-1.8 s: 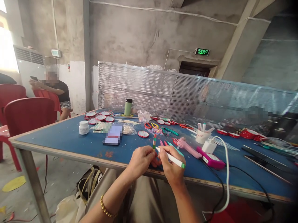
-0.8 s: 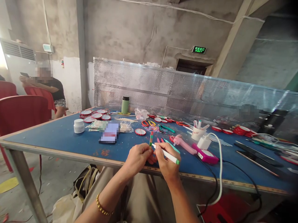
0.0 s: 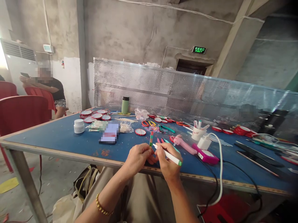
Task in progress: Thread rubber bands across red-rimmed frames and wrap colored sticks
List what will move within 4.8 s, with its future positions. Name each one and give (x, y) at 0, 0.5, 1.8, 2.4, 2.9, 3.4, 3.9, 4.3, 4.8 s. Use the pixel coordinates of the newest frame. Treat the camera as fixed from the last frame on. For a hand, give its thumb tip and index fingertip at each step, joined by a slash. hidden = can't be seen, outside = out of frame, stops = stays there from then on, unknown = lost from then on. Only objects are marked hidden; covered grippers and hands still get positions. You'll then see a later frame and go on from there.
white marker with green end: (168, 154) (165, 154) (169, 158) (189, 158) (180, 137) (171, 137) (170, 146) stops
color-striped wooden stick: (151, 141) (151, 141) (146, 136) (149, 140) (149, 141) (151, 141) (150, 141) (151, 141) (147, 139)
left hand: (153, 150)/(153, 157) (154, 150)/(153, 157) (152, 141)/(147, 145) (153, 146)/(150, 152) (153, 148)/(150, 153) (152, 150)/(150, 155) (152, 149)/(151, 153) (153, 148)/(151, 153) (152, 145)/(149, 147)
right hand: (160, 146)/(156, 147) (158, 146)/(154, 148) (160, 147)/(155, 145) (192, 158)/(183, 142) (180, 136)/(176, 138) (171, 138)/(174, 143) (171, 144)/(171, 142) (184, 126)/(182, 131) (160, 134)/(163, 141)

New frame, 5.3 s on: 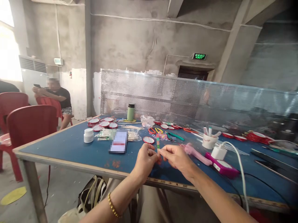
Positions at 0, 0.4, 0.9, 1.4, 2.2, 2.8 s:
color-striped wooden stick: (158, 147) (160, 149) (157, 154) stops
left hand: (162, 154)/(154, 150) (157, 161)/(157, 158) (153, 166)/(154, 170) (158, 165)/(161, 165) (163, 171)/(164, 165) (164, 171)/(164, 165)
right hand: (158, 149)/(163, 158) (159, 151)/(162, 157) (158, 159)/(161, 162) (181, 141)/(188, 153) (197, 155)/(196, 156) (198, 154)/(198, 156)

